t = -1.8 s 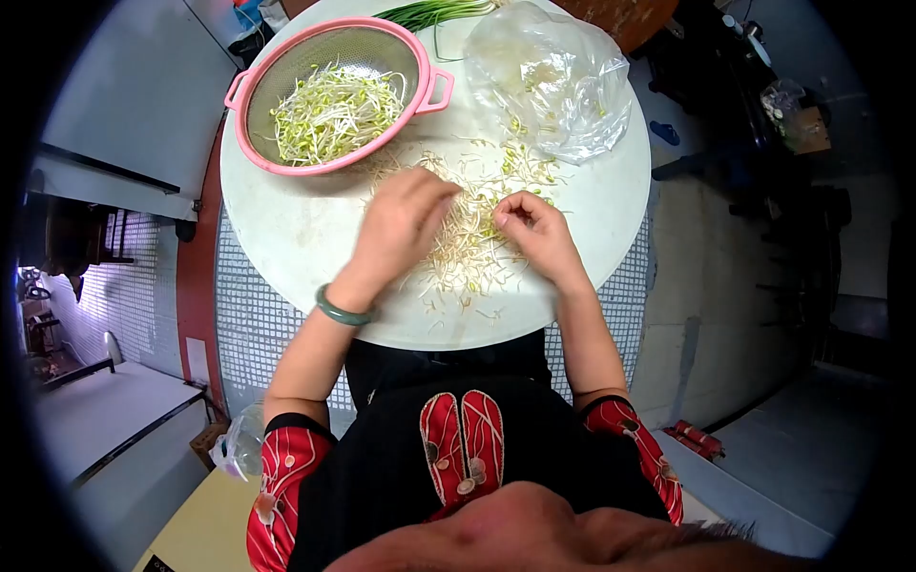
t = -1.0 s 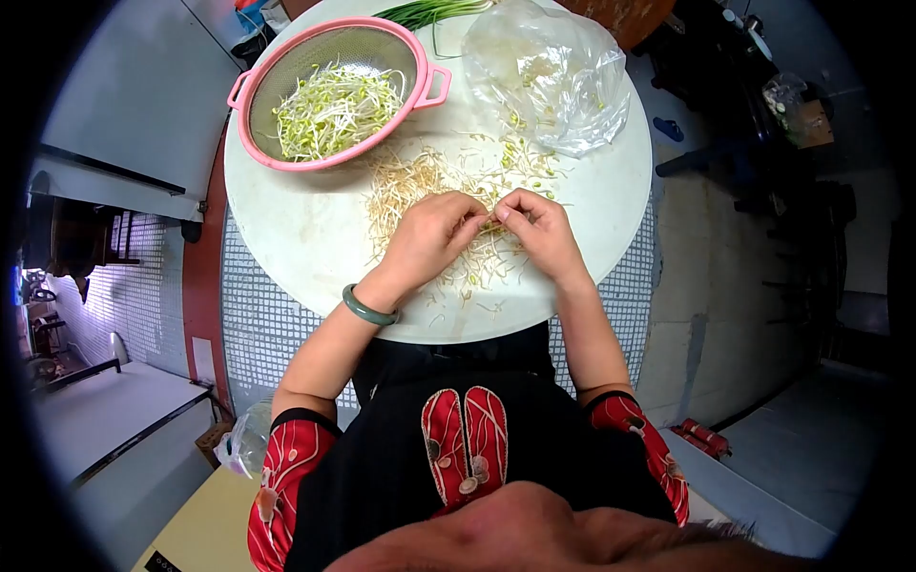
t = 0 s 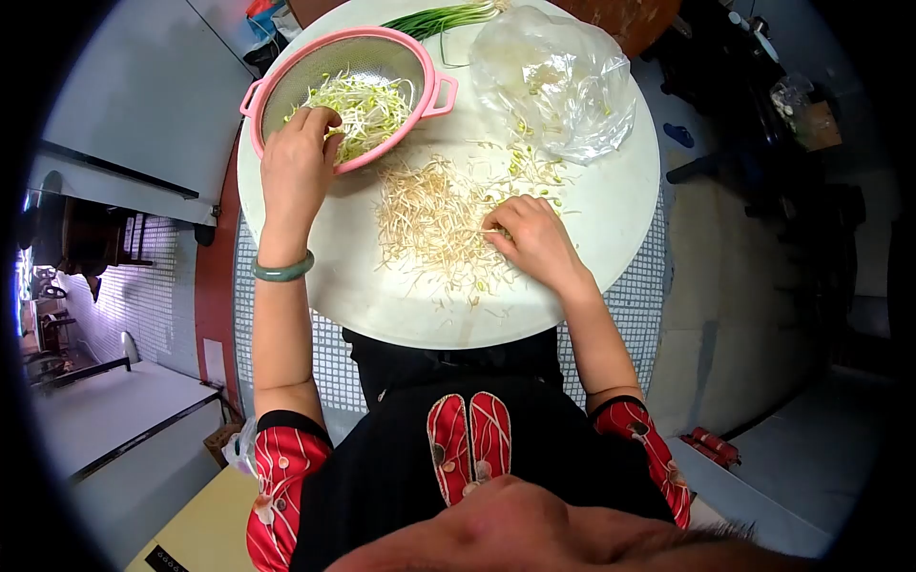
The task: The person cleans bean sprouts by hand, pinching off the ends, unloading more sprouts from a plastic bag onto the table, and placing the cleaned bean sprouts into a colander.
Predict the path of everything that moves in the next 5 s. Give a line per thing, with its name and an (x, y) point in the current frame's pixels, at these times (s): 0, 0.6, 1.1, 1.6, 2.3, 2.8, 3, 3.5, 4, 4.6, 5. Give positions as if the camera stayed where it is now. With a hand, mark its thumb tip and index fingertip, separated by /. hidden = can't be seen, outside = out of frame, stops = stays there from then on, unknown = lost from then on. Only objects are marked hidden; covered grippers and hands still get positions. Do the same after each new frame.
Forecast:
bean sprout: (494, 232) (480, 224) (392, 92) hidden hidden hidden hidden hidden hidden hidden hidden
small bunch of bean sprouts: hidden hidden hidden (496, 235) (521, 219) (508, 234) (501, 228) (508, 217) (493, 232) (485, 230) (497, 196)
left hand: (336, 132)/(336, 125) (462, 227)/(462, 219) (425, 232)/(428, 220) (474, 238)/(477, 223) (478, 226)/(477, 218) (488, 235)/(483, 226) (483, 233)/(480, 225) (473, 220)/(476, 210) (458, 225)/(463, 211) (468, 226)/(465, 220) (455, 220)/(458, 223)
right hand: (494, 234)/(495, 226) (493, 230)/(498, 223) (399, 100)/(405, 79) (500, 240)/(502, 231) (525, 220)/(527, 216) (515, 239)/(517, 228) (505, 235)/(508, 221) (515, 228)/(517, 218) (493, 235)/(499, 229) (495, 232)/(500, 229) (512, 199)/(493, 187)

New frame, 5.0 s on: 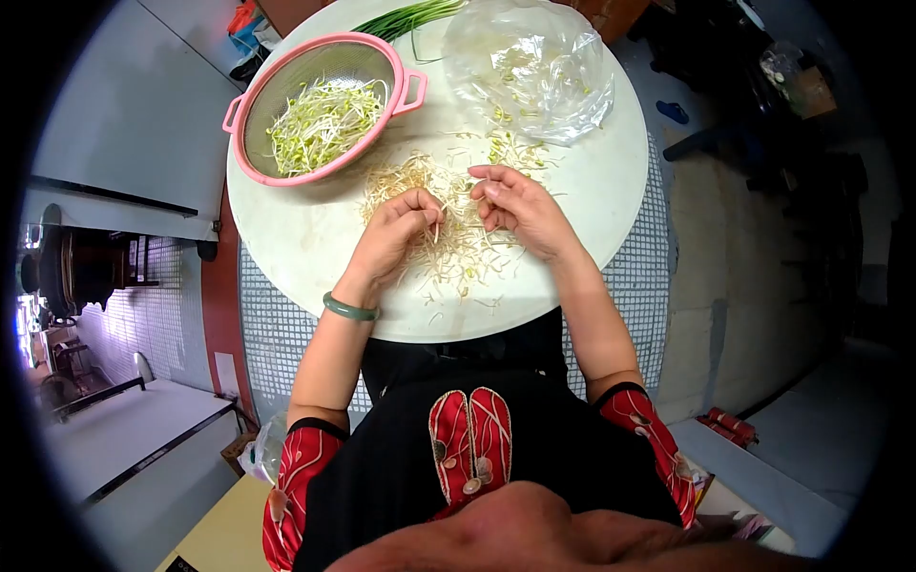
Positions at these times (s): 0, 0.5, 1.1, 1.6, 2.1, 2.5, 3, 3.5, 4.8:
small bunch of bean sprouts: (474, 184) (499, 196) (480, 186) (480, 191) (472, 160) hidden hidden hidden hidden
bean sprout: hidden hidden hidden hidden hidden hidden (518, 207) (494, 198) hidden
left hand: (433, 213)/(436, 215) (424, 211)/(418, 197) (462, 208)/(460, 196) (470, 207)/(469, 200) (434, 198)/(433, 199) (395, 214)/(399, 199) (435, 206)/(441, 191) (482, 207)/(485, 189) (405, 183)/(410, 159)
right hand: (488, 186)/(470, 177) (495, 200)/(501, 200) (487, 187)/(500, 184) (487, 190)/(505, 188) (471, 159)/(489, 156) (360, 96)/(357, 68) (520, 214)/(519, 202) (513, 205)/(516, 198) (489, 227)/(493, 220)

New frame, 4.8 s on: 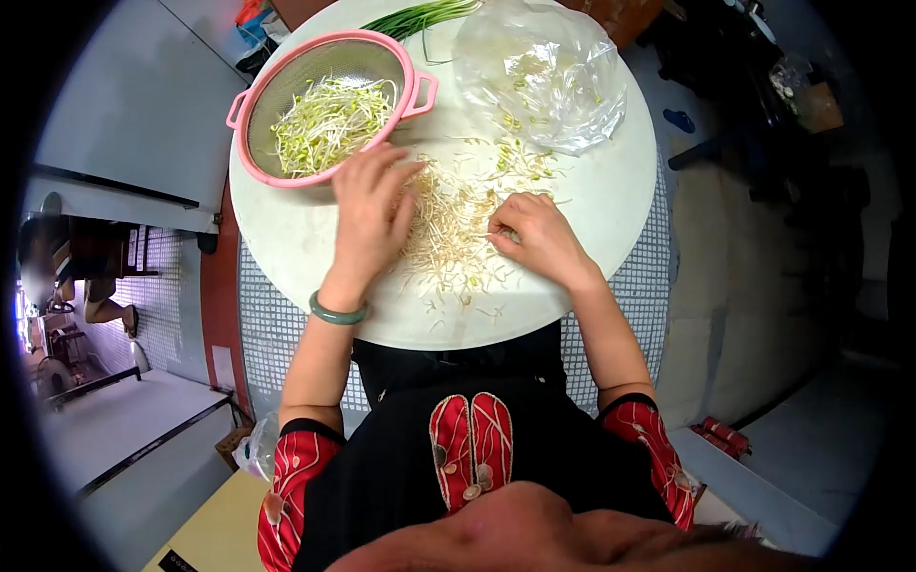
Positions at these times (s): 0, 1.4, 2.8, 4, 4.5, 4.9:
small bunch of bean sprouts: (504, 233) (469, 215) (482, 214) hidden hidden hidden
left hand: (412, 190)/(418, 166) (465, 223)/(474, 204) (462, 224)/(467, 208) (411, 196)/(412, 182) (469, 212)/(482, 219) (473, 243)/(470, 240)
right hand: (495, 237)/(499, 229) (472, 239)/(479, 234) (512, 222)/(515, 214) (504, 232)/(510, 229) (484, 250)/(489, 239) (491, 232)/(497, 223)

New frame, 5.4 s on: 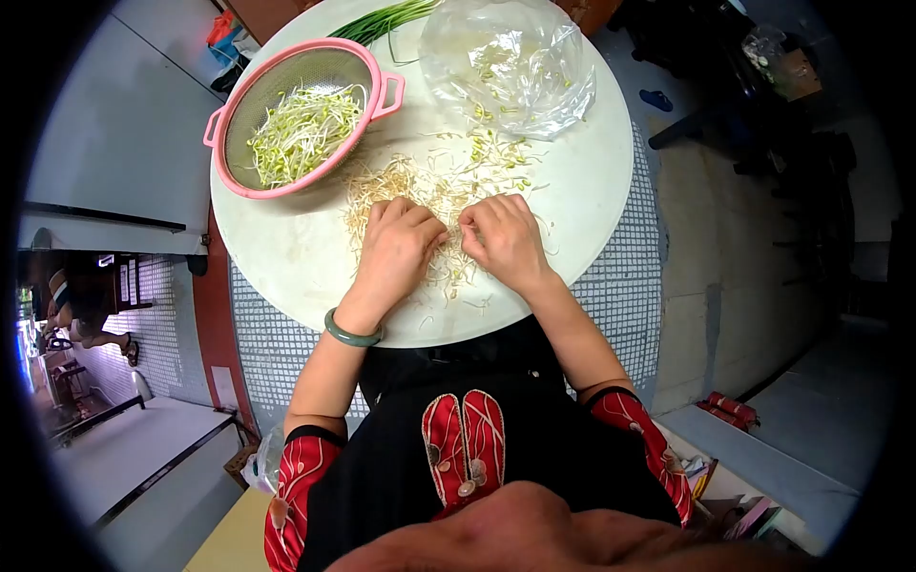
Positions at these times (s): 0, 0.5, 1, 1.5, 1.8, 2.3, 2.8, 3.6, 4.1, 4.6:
small bunch of bean sprouts: hidden hidden hidden (464, 186) (424, 197) (424, 199) (418, 200) (434, 212) (445, 226) hidden
left hand: (445, 239)/(439, 233) (398, 198)/(408, 190) (407, 186)/(420, 186) (463, 182)/(469, 185) (425, 168)/(431, 173) (409, 170)/(418, 174) (405, 182)/(418, 181) (424, 195)/(443, 200) (450, 230)/(457, 240) (316, 134)/(312, 108)
right hand: (466, 224)/(472, 223) (497, 157)/(503, 154) (501, 165)/(506, 168) (471, 194)/(473, 183) (469, 206)/(469, 198) (454, 221)/(461, 214) (468, 210)/(468, 208) (455, 209)/(458, 207) (447, 217)/(447, 206) (575, 220)/(579, 199)

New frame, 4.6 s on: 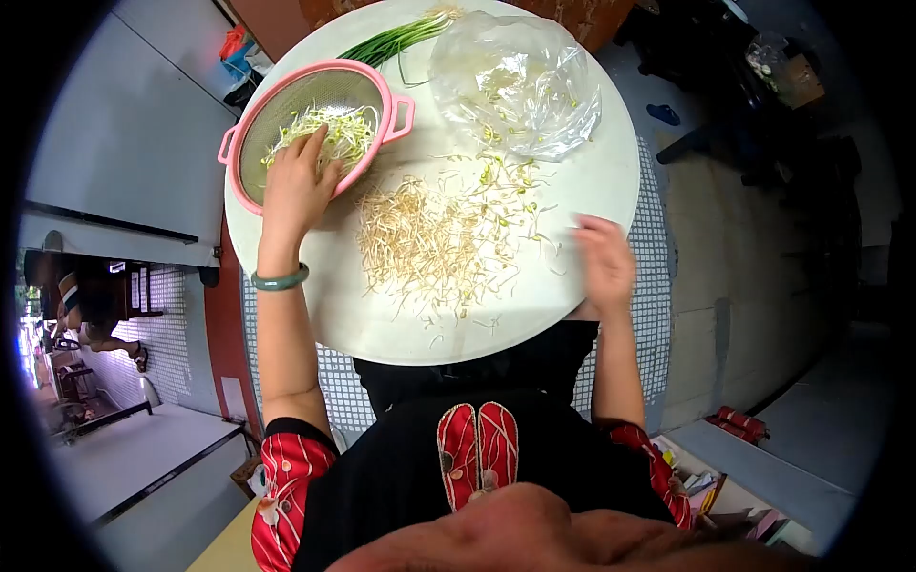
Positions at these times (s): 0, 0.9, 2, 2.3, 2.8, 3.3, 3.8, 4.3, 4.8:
small bunch of bean sprouts: hidden hidden hidden (478, 170) (472, 182) (466, 213) (421, 205) stops
left hand: (329, 157)/(325, 131) (404, 190)/(415, 167) (489, 170)/(492, 162) (473, 165)/(473, 162) (460, 168)/(461, 170) (461, 202)/(461, 199) (414, 182)/(430, 182) (400, 169)/(440, 162) (402, 172)/(443, 159)
right hand: (581, 242)/(585, 221) (561, 220)/(541, 219) (658, 240)/(647, 235) (557, 218)/(557, 212) (484, 193)/(487, 186) (509, 217)/(505, 209) (495, 169)/(491, 161) (495, 173)/(494, 165) (469, 176)/(466, 163)

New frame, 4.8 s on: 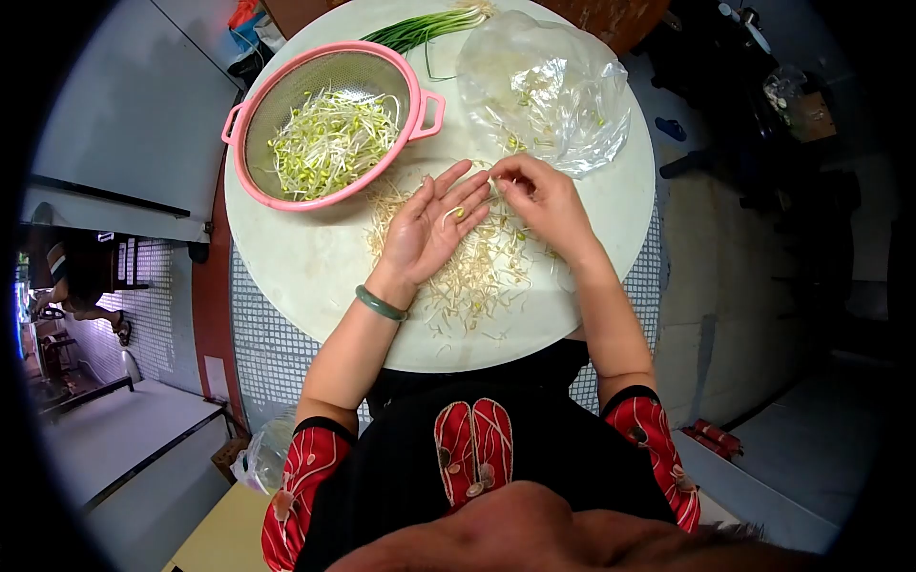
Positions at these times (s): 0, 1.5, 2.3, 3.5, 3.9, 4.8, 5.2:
small bunch of bean sprouts: (451, 214) (440, 210) (460, 220) (458, 232) (466, 227) (456, 230) (472, 242)
left hand: (428, 175)/(470, 165) (428, 187)/(451, 184) (455, 197)/(481, 187) (467, 203)/(475, 192) (469, 207)/(476, 196) (461, 208)/(477, 203) (480, 217)/(498, 219)
right hand: (500, 189)/(497, 175) (505, 197)/(508, 187) (493, 184)/(491, 183) (496, 211)/(501, 203) (503, 218)/(509, 207) (526, 240)/(531, 236) (519, 233)/(520, 224)

